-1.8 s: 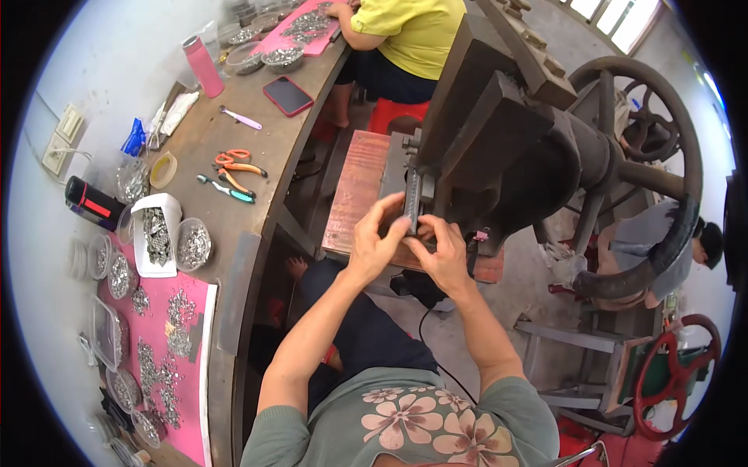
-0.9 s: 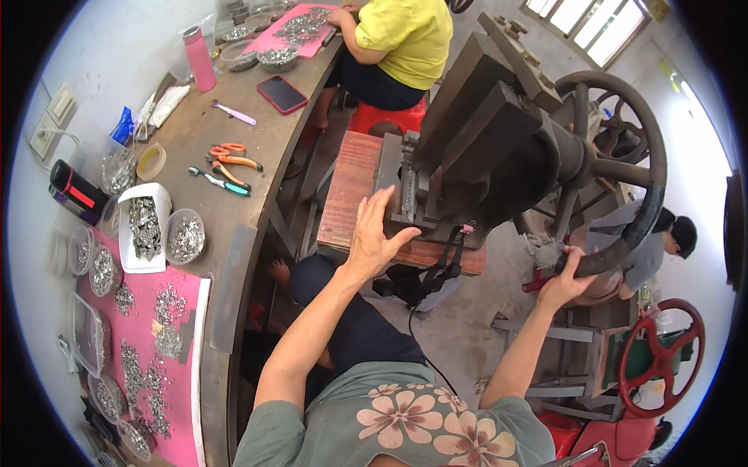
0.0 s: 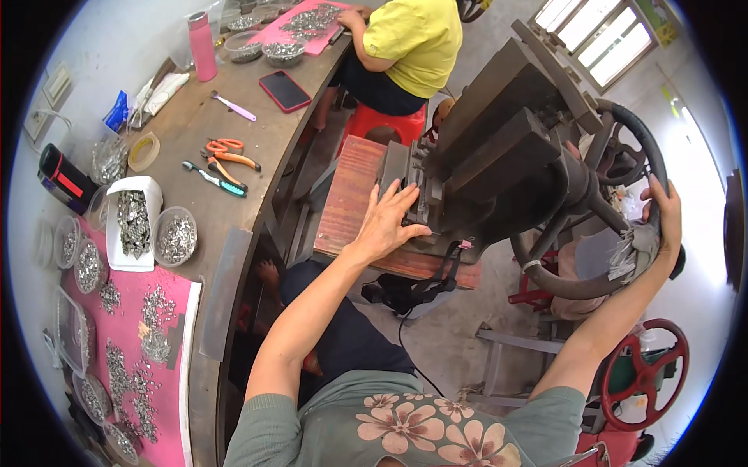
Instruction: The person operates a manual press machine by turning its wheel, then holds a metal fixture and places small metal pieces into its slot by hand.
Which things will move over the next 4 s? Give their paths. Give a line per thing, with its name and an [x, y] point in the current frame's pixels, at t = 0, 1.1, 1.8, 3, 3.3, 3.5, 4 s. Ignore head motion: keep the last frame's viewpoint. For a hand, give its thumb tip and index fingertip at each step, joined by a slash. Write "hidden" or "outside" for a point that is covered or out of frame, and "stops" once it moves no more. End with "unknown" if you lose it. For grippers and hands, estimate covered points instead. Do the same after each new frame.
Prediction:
slotted metal fixture: [414, 194] hidden [415, 195] [233, 327] [212, 356] [212, 348] [201, 365]
flat metal cover bar: [414, 187] hidden [414, 191] [230, 325] [208, 353] [210, 345] [206, 432]
large iron press wheel: [588, 193] [588, 195] [581, 191] hidden hidden hidden [590, 225]
right hand: [651, 174]/[650, 185] [650, 175]/[651, 183] [653, 167]/[671, 146] [241, 329]/[217, 329] [213, 351]/[191, 350] [215, 355]/[188, 342] [206, 355]/[186, 346]

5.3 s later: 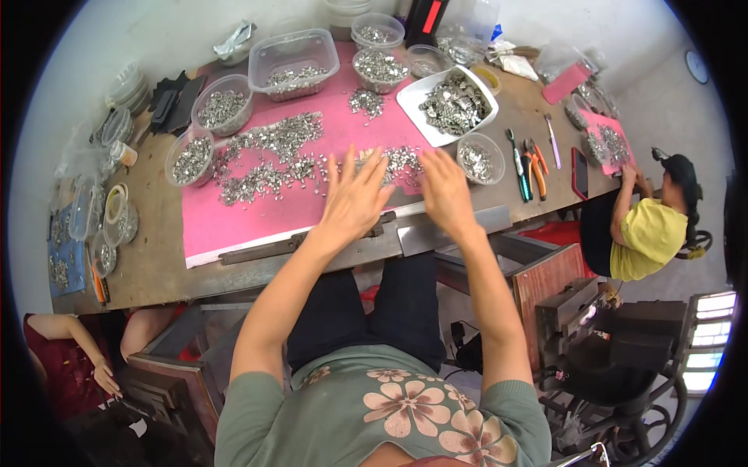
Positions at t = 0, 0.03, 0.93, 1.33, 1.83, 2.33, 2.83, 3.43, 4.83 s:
slotted metal fixture: [348, 235] [348, 235] [348, 235] [348, 235] [348, 235] [348, 235] [357, 229] [355, 228] [333, 232]
left hand: [386, 191]/[383, 160] [392, 186]/[388, 156] [396, 188]/[395, 181] [400, 183]/[396, 179] [389, 187]/[393, 184] [391, 186]/[392, 183] [353, 226]/[351, 219] [362, 220]/[355, 208] [280, 197]/[281, 192]
right hand: [423, 177]/[423, 157] [418, 185]/[418, 164] [409, 198]/[412, 194] [424, 194]/[425, 189] [414, 196]/[417, 191] [421, 198]/[424, 194] [379, 218]/[380, 212] [416, 186]/[413, 182] [368, 224]/[365, 219]

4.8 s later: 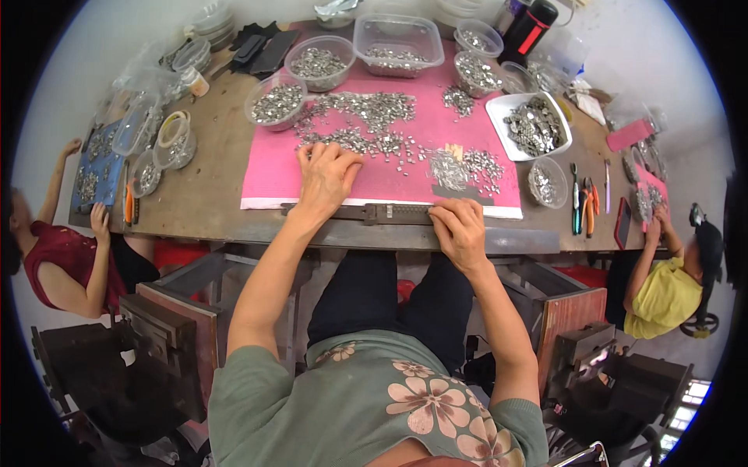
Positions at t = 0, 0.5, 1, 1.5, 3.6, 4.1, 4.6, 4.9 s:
left hand: [357, 166]/[359, 161] [389, 201]/[388, 198] [394, 212]/[392, 208] [398, 212]/[395, 201] [335, 165]/[331, 161] [341, 178]/[338, 175] stops
right hand: [435, 215]/[436, 209] [437, 211]/[439, 206] [432, 214]/[437, 205] [435, 213]/[438, 205] [411, 197]/[412, 192] [412, 218]/[411, 212] [363, 155]/[365, 153] [359, 157]/[361, 157]

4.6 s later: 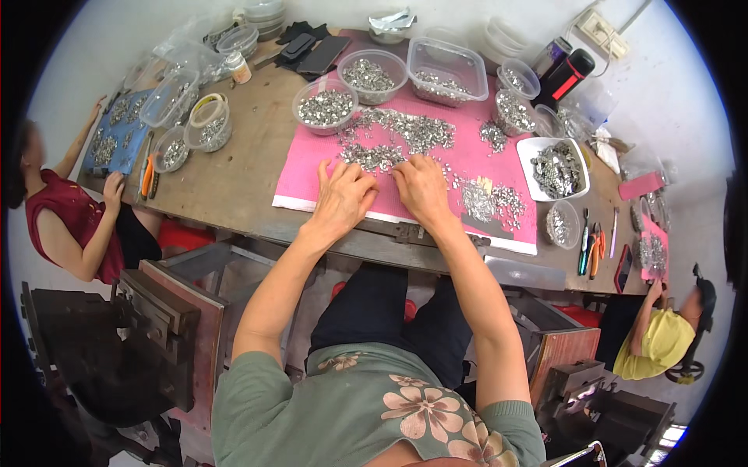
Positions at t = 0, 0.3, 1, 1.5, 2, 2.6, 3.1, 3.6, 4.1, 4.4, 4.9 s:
slotted metal fixture: [421, 236] [421, 236] [421, 236] [421, 236] [428, 234] [429, 236] [429, 236] [429, 236] [441, 240] [441, 238] [429, 236]
left hand: [372, 194]/[369, 187] [372, 191]/[372, 186] [426, 235]/[427, 230] [373, 176]/[373, 172] [371, 177]/[370, 172] [372, 180]/[370, 176] [373, 180]/[370, 177] [398, 199]/[397, 197] [434, 238]/[436, 232] [434, 235]/[438, 226] [389, 184]/[388, 181]
right hand: [397, 173]/[398, 171] [392, 174]/[394, 174] [443, 209]/[445, 207] [441, 211]/[443, 209] [441, 233]/[444, 229] [435, 215]/[435, 210] [403, 175]/[405, 175] [446, 213]/[447, 208] [449, 241]/[451, 235] stops

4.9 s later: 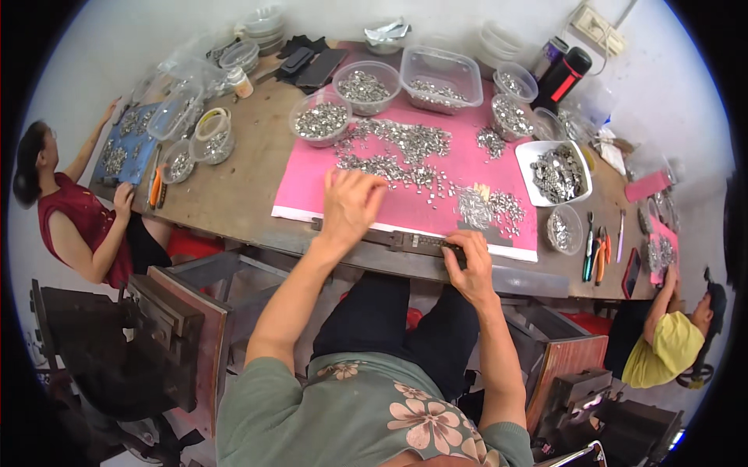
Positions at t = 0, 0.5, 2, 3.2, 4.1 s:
slotted metal fixture: [425, 244] [428, 243] [449, 247] [443, 245] [440, 245]
left hand: [384, 193]/[384, 190] [375, 182]/[372, 176] [439, 245]/[441, 236] [418, 239]/[430, 220] [420, 238]/[433, 223]
right hand: [447, 250]/[451, 243] [460, 245]/[463, 237] [471, 237]/[474, 231] [505, 242]/[506, 236] [459, 248]/[462, 245]

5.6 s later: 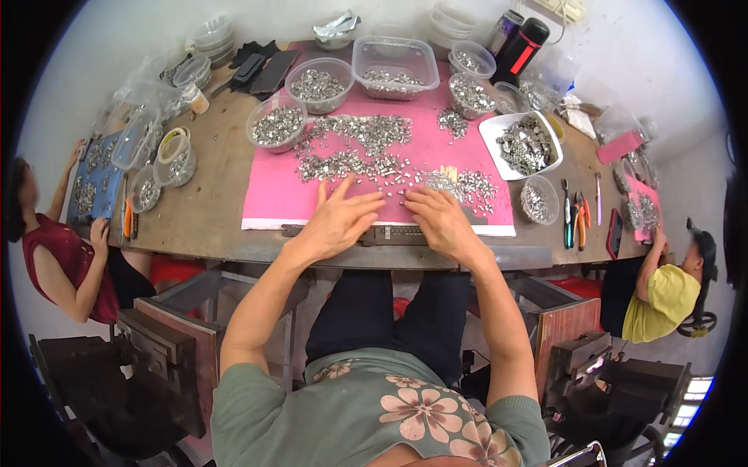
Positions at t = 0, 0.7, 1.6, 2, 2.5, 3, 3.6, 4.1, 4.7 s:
slotted metal fixture: [397, 235] [397, 235] [406, 234] [399, 234] [402, 233] [399, 234] [400, 233] [413, 235] [405, 233]
left hand: [373, 215]/[380, 198] [380, 200]/[374, 196] [389, 224]/[387, 218] [387, 231]/[388, 225] [381, 209]/[381, 203] [384, 194]/[378, 193] [379, 194]/[380, 190] [406, 229]/[406, 222] [388, 194]/[386, 190]
right hand: [418, 216]/[410, 198] [402, 192]/[402, 188] [413, 205]/[414, 200] [406, 232]/[406, 227] [404, 203]/[409, 201] [412, 226]/[414, 225] [407, 197]/[409, 192] [423, 211]/[418, 202] [421, 221]/[421, 212]

